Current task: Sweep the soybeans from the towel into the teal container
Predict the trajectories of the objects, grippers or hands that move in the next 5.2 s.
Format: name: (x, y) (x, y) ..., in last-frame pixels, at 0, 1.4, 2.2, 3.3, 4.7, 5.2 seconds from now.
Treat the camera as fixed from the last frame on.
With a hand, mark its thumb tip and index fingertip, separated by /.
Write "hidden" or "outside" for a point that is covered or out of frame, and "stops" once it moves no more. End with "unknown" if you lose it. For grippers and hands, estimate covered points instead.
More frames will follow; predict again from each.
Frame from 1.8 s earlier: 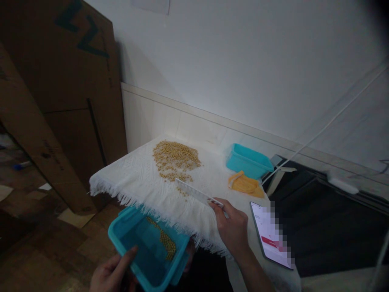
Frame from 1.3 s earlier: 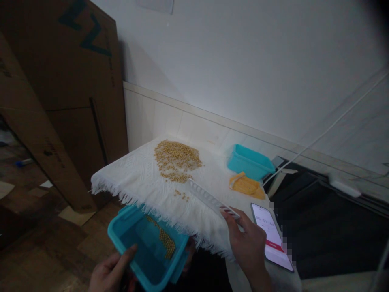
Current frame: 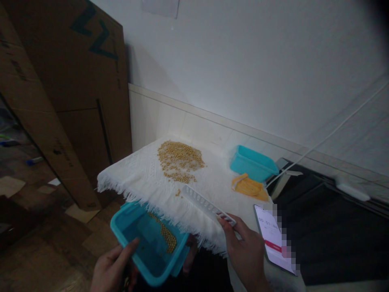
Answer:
teal plastic container with latches: (151, 242) (148, 241) (145, 239) (139, 233) (143, 238) (142, 238)
white slotted plastic scraper: (208, 206) (200, 202) (191, 185) (177, 189) (199, 180) (195, 183)
left hand: (138, 238)/(134, 269) (137, 238)/(132, 269) (135, 236)/(130, 267) (128, 234)/(124, 260) (133, 235)/(128, 264) (132, 235)/(127, 264)
right hand: (224, 218)/(220, 217) (214, 212)/(210, 211) (205, 194)/(203, 192) (192, 193)/(190, 192) (212, 187)/(210, 187) (209, 190)/(207, 190)

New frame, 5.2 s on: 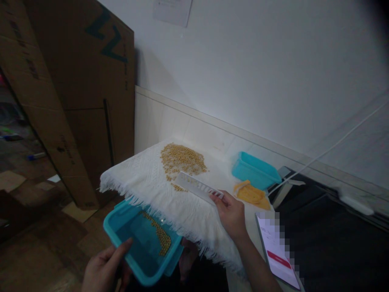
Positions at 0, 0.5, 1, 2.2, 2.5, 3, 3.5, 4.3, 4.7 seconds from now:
white slotted plastic scraper: (199, 188) (205, 198) (207, 202) (189, 213) (197, 191) (190, 191) (190, 193) (198, 211) (197, 211)
right hand: (213, 196)/(210, 195) (219, 207)/(216, 205) (222, 211)/(219, 210) (207, 218)/(204, 217) (211, 200)/(208, 199) (205, 201)/(202, 199) (204, 202)/(201, 201) (214, 220)/(209, 218) (212, 222)/(208, 220)

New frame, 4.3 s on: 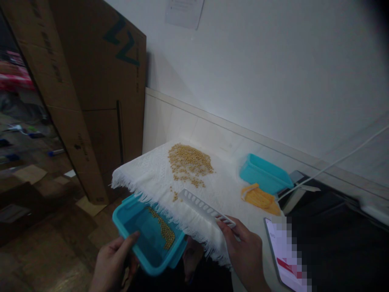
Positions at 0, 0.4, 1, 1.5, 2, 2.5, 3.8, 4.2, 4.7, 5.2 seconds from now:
white slotted plastic scraper: (206, 211) (205, 211) (200, 199) (188, 199) (224, 190) (214, 193) (211, 196) (208, 195) (214, 202) (209, 208)
right hand: (222, 221)/(217, 219) (220, 222)/(216, 221) (214, 209)/(211, 206) (202, 208)/(198, 206) (235, 201)/(234, 201) (225, 205)/(224, 203) (224, 211)/(221, 207) (222, 209)/(218, 206) (228, 217)/(225, 213) (224, 222)/(219, 218)

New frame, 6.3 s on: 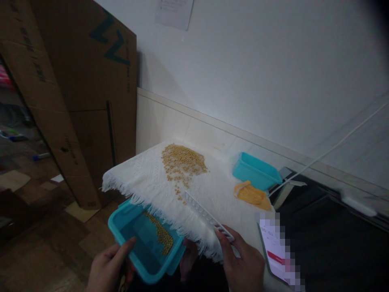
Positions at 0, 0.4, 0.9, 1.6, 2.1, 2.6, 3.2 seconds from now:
white slotted plastic scraper: (207, 217) (199, 213) (198, 202) (192, 200) (197, 206) (197, 212) (198, 195)
right hand: (222, 235)/(216, 229) (216, 232)/(210, 227) (213, 218)/(208, 213) (207, 213)/(202, 209) (211, 220)/(207, 216) (212, 227)/(206, 223) (210, 209)/(208, 207)

